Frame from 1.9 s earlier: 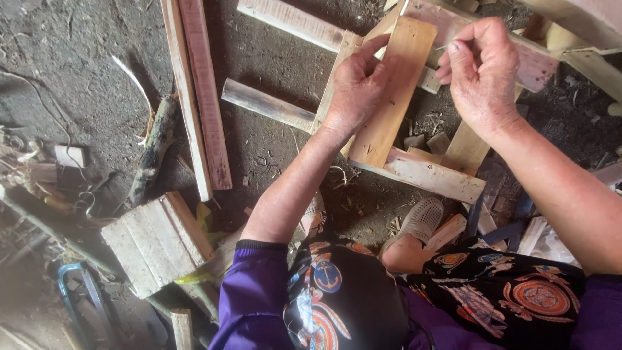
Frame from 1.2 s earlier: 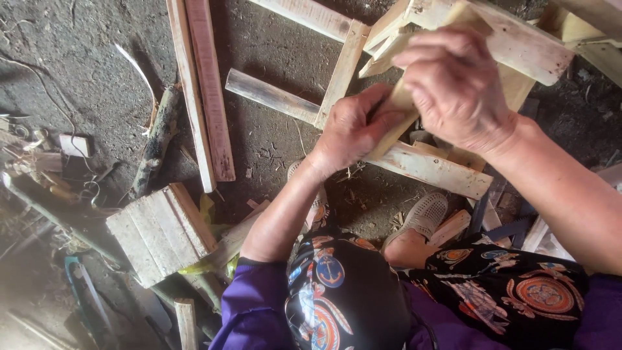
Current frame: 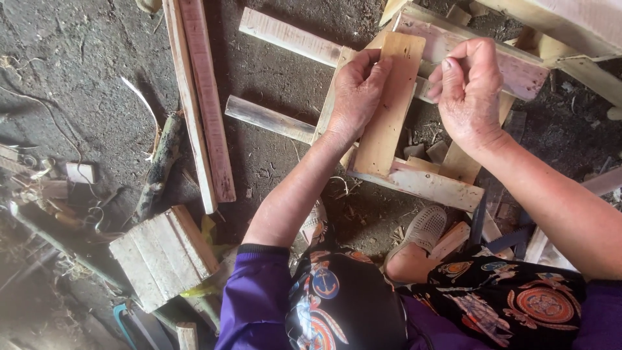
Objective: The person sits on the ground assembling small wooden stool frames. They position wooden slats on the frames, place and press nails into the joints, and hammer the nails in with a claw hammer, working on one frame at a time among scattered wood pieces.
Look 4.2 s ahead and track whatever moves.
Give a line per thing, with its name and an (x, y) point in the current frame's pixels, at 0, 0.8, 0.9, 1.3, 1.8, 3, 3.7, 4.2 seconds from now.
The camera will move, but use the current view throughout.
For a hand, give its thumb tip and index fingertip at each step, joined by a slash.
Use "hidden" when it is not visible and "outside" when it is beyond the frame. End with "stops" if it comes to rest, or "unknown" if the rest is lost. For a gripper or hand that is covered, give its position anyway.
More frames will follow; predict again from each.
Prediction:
small metal nail: (434, 64) (433, 57) (432, 57) (431, 54) (431, 49) (402, 34) (405, 31) (408, 29)
right hand: (443, 63)/(453, 57) (441, 54)/(450, 49) (440, 54)/(450, 49) (440, 51)/(449, 46) (438, 48)/(449, 42) (414, 32)/(413, 33) (418, 14)/(418, 20) (419, 27)/(416, 24)

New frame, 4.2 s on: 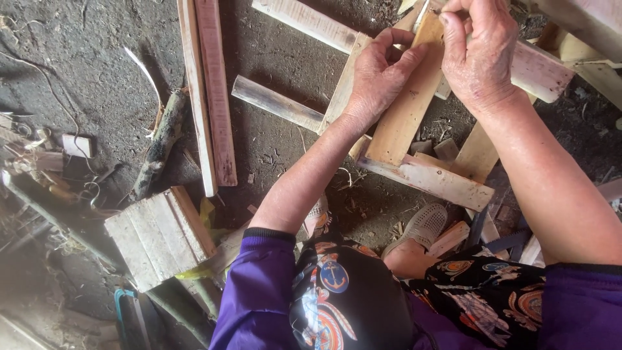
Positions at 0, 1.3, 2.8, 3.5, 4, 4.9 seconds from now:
short wooden slat: (410, 89) (416, 91) (553, 193) (499, 134) (494, 128) (506, 128)
left hand: (423, 50)/(415, 40) (429, 42)/(422, 43) (591, 179)/(576, 174) (547, 138)/(544, 131) (536, 132)/(537, 126) (541, 132)/(544, 130)
right hand: (449, 12)/(446, 8) (457, 11)/(459, 13) (598, 189)/(606, 184) (565, 150)/(574, 145) (551, 140)/(561, 136) (517, 180)/(516, 180)

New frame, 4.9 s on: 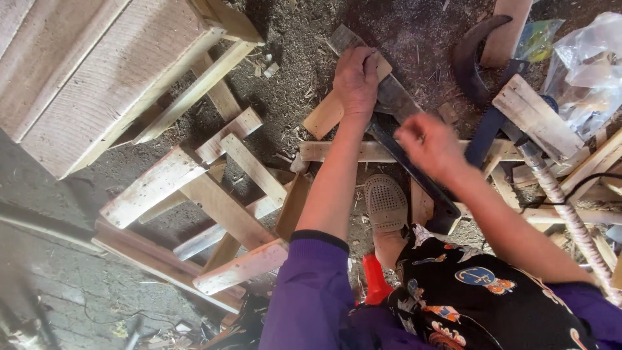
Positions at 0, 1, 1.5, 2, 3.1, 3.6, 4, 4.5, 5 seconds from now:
short wooden slat: (335, 105) (336, 107) (333, 112) (332, 108) (353, 92) (352, 94) (351, 84) stops
claw hammer: (400, 157) (433, 101) (411, 89) (415, 84) (433, 75) (434, 79) (446, 66) (429, 81) (426, 78)
left hand: (373, 58)/(372, 54) (377, 61)/(376, 57) (375, 64)/(374, 57) (372, 66)/(371, 59) (379, 91)/(367, 52) (377, 91)/(369, 52) (375, 88)/(368, 49) (376, 89)/(370, 50) (365, 96)/(353, 56)
right hand: (401, 134)/(406, 127) (424, 117)/(436, 93) (407, 101)/(415, 71) (407, 100)/(417, 74) (418, 91)/(430, 60) (416, 91)/(429, 61) (425, 86)/(438, 56) (415, 97)/(425, 64) (414, 96)/(425, 65)

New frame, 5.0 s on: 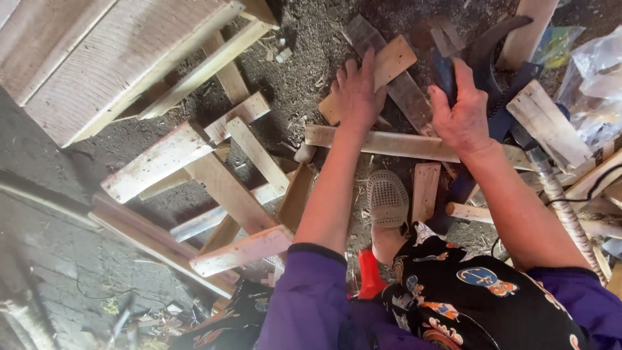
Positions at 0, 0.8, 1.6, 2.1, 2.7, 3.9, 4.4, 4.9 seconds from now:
short wooden slat: (369, 80) (364, 85) (372, 86) (372, 90) (370, 94) (374, 87) (363, 98) (363, 98)
claw hammer: (445, 76) (435, 73) (431, 81) (429, 84) (428, 89) (451, 89) (443, 97) (443, 94)
left hand: (380, 91)/(372, 50) (367, 93)/(362, 52) (360, 103)/(370, 66) (360, 102)/(372, 65) (360, 99)/(374, 62) (380, 99)/(375, 56) (405, 64)/(404, 57) (405, 63)/(404, 58)
right hand: (434, 92)/(447, 61) (422, 85)/(438, 44) (428, 100)/(441, 63) (430, 99)/(442, 62) (425, 104)/(434, 66) (444, 96)/(458, 65) (434, 109)/(446, 78) (435, 110)/(447, 78)

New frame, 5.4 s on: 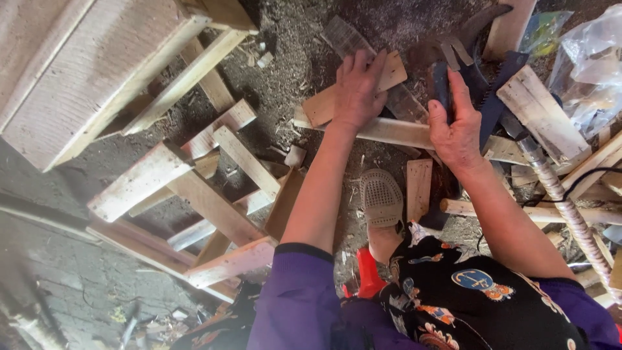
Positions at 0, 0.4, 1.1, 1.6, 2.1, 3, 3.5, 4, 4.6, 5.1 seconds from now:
short wooden slat: (355, 88) (351, 82) (352, 88) (350, 84) (353, 82) (424, 138) (411, 146) stops
claw hammer: (444, 87) (451, 75) (425, 82) (421, 79) (417, 80) (563, 178) (486, 169) (454, 168) (452, 157) (491, 162)
left hand: (382, 89)/(385, 47) (371, 90)/(377, 48) (373, 91)/(376, 50) (369, 92)/(374, 50) (368, 91)/(369, 49) (438, 149)/(430, 116) (431, 155)/(423, 118) (402, 165)/(408, 127) stops
right hand: (435, 104)/(449, 68) (439, 97)/(458, 57) (421, 98)/(435, 65) (418, 100)/(429, 62) (421, 101)/(432, 64) (539, 182)/(574, 162) (471, 178)/(498, 155) (457, 182)/(465, 157) (456, 176)/(460, 146) (473, 172)/(498, 146)

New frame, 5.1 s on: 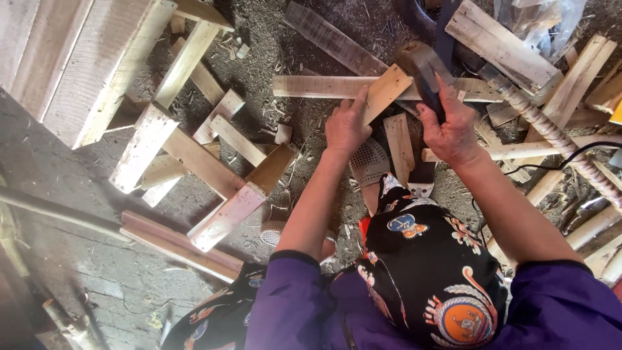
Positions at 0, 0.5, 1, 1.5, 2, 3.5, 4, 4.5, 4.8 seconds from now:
claw hammer: (430, 91) (438, 88) (433, 95) (420, 90) (399, 117) (434, 102) (430, 100) (440, 88) (430, 96)
left hand: (366, 126)/(365, 87) (357, 125)/(366, 87) (359, 125)/(366, 88) (358, 122)/(366, 87) (356, 122)/(365, 88) (388, 117)/(379, 74) (390, 103)/(393, 67) (397, 105)/(394, 74) (396, 106)/(394, 74)
right hand: (417, 106)/(430, 72) (427, 100)/(442, 62) (420, 108)/(431, 76) (417, 112)/(424, 80) (396, 133)/(402, 103) (425, 107)/(443, 77) (423, 116)/(438, 86) (434, 106)/(449, 69) (426, 112)/(439, 76)

